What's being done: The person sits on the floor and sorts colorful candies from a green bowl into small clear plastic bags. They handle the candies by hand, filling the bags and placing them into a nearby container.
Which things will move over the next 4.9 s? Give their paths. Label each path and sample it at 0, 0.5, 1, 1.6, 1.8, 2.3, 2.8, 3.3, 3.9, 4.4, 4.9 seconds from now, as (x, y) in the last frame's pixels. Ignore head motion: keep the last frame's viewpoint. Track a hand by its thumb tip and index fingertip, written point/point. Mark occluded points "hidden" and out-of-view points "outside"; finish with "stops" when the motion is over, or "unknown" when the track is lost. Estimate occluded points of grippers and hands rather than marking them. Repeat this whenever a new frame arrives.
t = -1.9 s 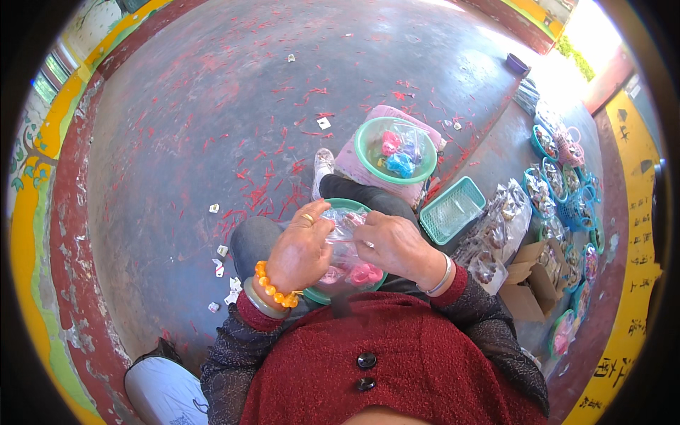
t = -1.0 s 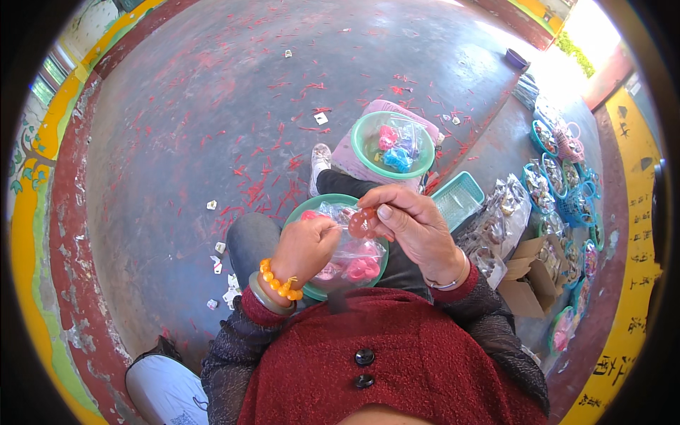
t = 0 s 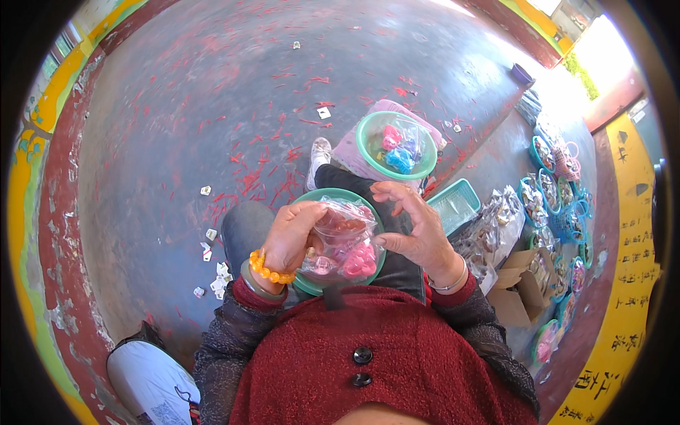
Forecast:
clear zip bag with reddish-brown beads: (343, 224) (343, 224) (361, 209) (396, 205) (427, 217) (518, 242) (506, 229) (498, 234) stops
orange bead bracelet: (269, 271) (268, 273) (278, 261) (310, 265) (320, 269) (302, 268) (300, 268) (300, 268) (291, 265) (308, 256) (377, 220)
left hand: (323, 206)/(339, 218) (318, 204)/(340, 214) (351, 239)/(367, 215) (365, 214)/(377, 216) (377, 223)/(388, 224) (351, 223)/(363, 228) (348, 223)/(360, 229) (348, 224)/(360, 230) (325, 203)/(338, 207) (328, 200)/(343, 202) (371, 244)/(383, 237)
right hand: (373, 234)/(375, 195) (374, 214)/(375, 206) (411, 180)/(404, 183) (390, 256)/(385, 246) (430, 257)/(422, 249) (509, 250)/(508, 244) (504, 237)/(500, 231) (502, 242)/(495, 241) (429, 235)/(425, 233) (325, 273)/(333, 260) (385, 222)/(384, 221)

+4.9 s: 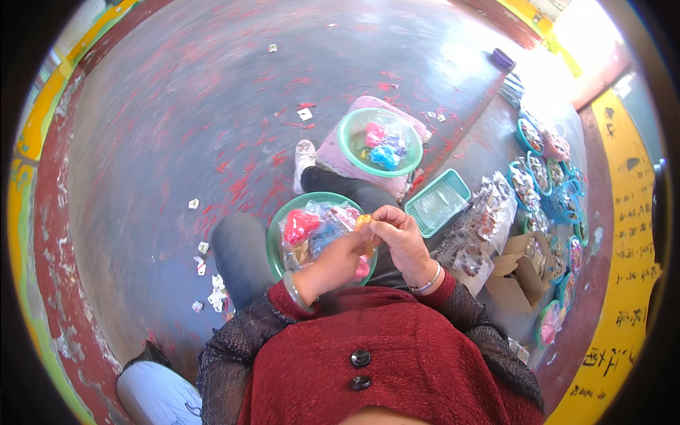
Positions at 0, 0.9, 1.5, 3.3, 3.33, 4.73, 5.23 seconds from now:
orange bead bracelet: (364, 222) (347, 243) (324, 238) (315, 227) (314, 222) (305, 230) (310, 242)
clear zip bag: hidden hidden (438, 201) (405, 158) (394, 158) (309, 214) (315, 224)
left hand: (361, 246)/(373, 238) (346, 252)/(353, 245) (312, 233)/(321, 232) (319, 227)/(324, 220) (321, 226)/(325, 218) (316, 232)/(317, 230) (316, 235)/(319, 227)
right hand: (372, 223)/(372, 223) (396, 218)/(388, 207) (429, 213)/(428, 215) (417, 178)/(418, 175) (404, 182)/(406, 179) (328, 239)/(329, 239) (336, 239)/(339, 239)

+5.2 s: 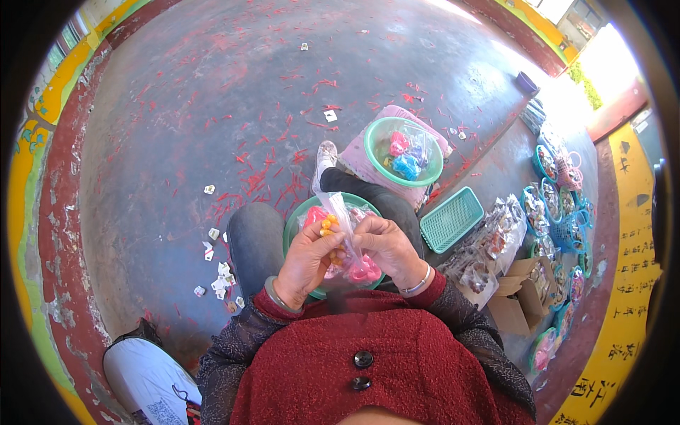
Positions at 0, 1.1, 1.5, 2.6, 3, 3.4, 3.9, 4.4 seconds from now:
orange bead bracelet: (331, 238) (327, 231) (333, 222) (343, 245) (342, 241) (344, 245) (346, 250) (344, 259)
clear zip bag: (339, 221) (338, 204) (339, 190) (348, 217) (342, 235) (343, 241) (352, 256) (352, 259)
left hand: (339, 232)/(342, 225) (312, 221)/(325, 214) (316, 217)/(331, 213) (348, 244)/(355, 242) (336, 246)/(341, 238) (334, 266)/(337, 260) (336, 263)/(347, 249) (332, 266)/(342, 254)
right hand: (358, 238)/(360, 239) (359, 229)/(354, 216) (362, 227)/(357, 202) (358, 228)/(355, 198) (354, 236)/(346, 215) (353, 240)/(344, 216) (355, 249)/(337, 219) (355, 247)/(343, 221)

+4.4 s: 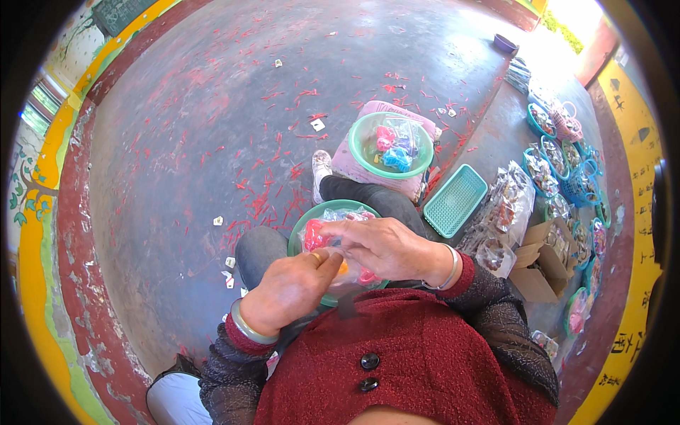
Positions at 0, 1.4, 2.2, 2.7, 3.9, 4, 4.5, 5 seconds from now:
orange bead bracelet: (340, 267) (346, 227) (354, 248) (352, 251) (382, 268) (384, 269) (370, 255) (356, 236)
clear zip bag: (346, 266) (330, 198) (336, 219) (348, 234) (357, 251) (359, 250) (363, 211) (356, 212)
left hand: (330, 276)/(337, 262) (337, 230)/(336, 212) (322, 227)/(338, 223) (332, 244)/(339, 238) (345, 272)/(353, 242) (349, 265)/(355, 236) (345, 242)/(355, 226) (340, 231)/(352, 224)
right hand: (345, 254)/(328, 232) (371, 219)/(358, 215) (376, 221)/(363, 210) (377, 224)/(379, 218) (378, 232)/(370, 229) (381, 226)/(372, 224) (404, 162)/(385, 162) (373, 223)/(367, 223)

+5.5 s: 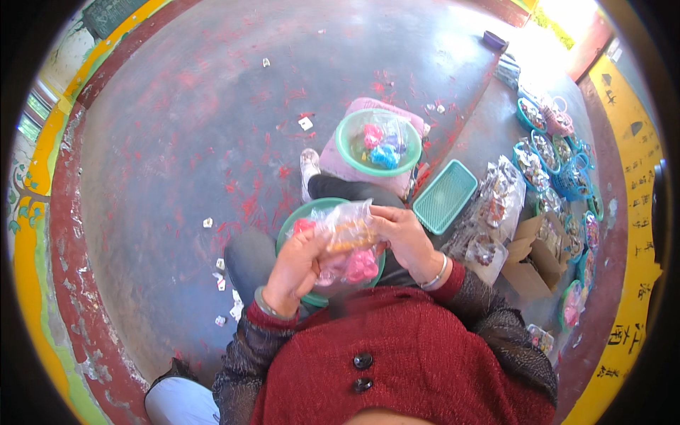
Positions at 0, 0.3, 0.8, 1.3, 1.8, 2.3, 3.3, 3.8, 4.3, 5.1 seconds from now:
orange bead bracelet: (351, 236) (355, 253) (419, 246) (494, 234) (487, 234) (482, 237) (477, 243) stops
clear zip bag: (345, 226) (351, 233) (433, 218) (510, 242) (495, 244) (492, 249) (481, 253) stops
left hand: (327, 235)/(340, 232) (329, 241)/(341, 240) (338, 250)/(348, 248) (333, 250)/(344, 249) (336, 250)/(346, 251) (336, 253)/(347, 253) (253, 239)/(265, 239) (264, 251)/(269, 248) (273, 250)/(275, 250) (276, 252)/(278, 251)
right hand: (370, 219)/(360, 226) (366, 242)/(356, 249) (421, 235)/(412, 235) (499, 238)/(498, 236) (491, 244)/(485, 241) (505, 260)/(503, 258) (381, 242)/(374, 226) (391, 158)/(391, 148) (389, 158)/(385, 151) (404, 139)/(399, 138)

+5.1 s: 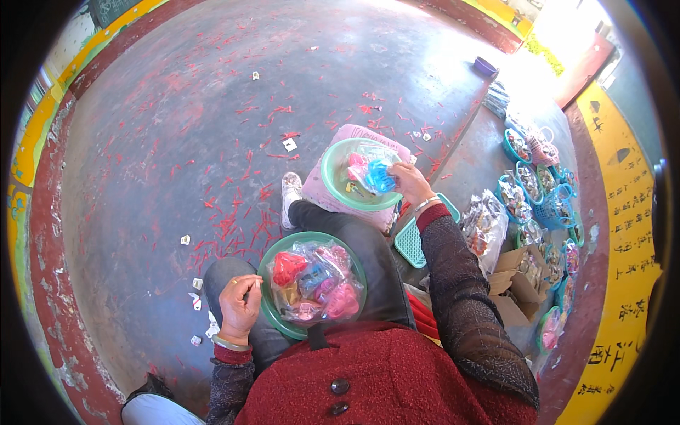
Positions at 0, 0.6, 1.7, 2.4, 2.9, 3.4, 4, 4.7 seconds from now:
clear bag of blue pieces: (378, 174) (319, 235) (313, 278) (324, 287) (323, 287) (295, 277) (313, 283) (315, 292)
left hand: (256, 284)/(258, 283) (299, 270)/(316, 251) (313, 293)/(316, 276) (331, 317)/(298, 258) (329, 318)/(324, 286) (299, 297)/(289, 256) (306, 293)/(303, 284) (304, 290)/(292, 297)
right hand: (390, 169)/(386, 168) (343, 235)/(325, 224) (335, 265)/(326, 266) (338, 254)/(334, 263) (338, 252)/(333, 258) (319, 295)/(305, 248) (322, 277)/(315, 268) (320, 282)/(322, 277)

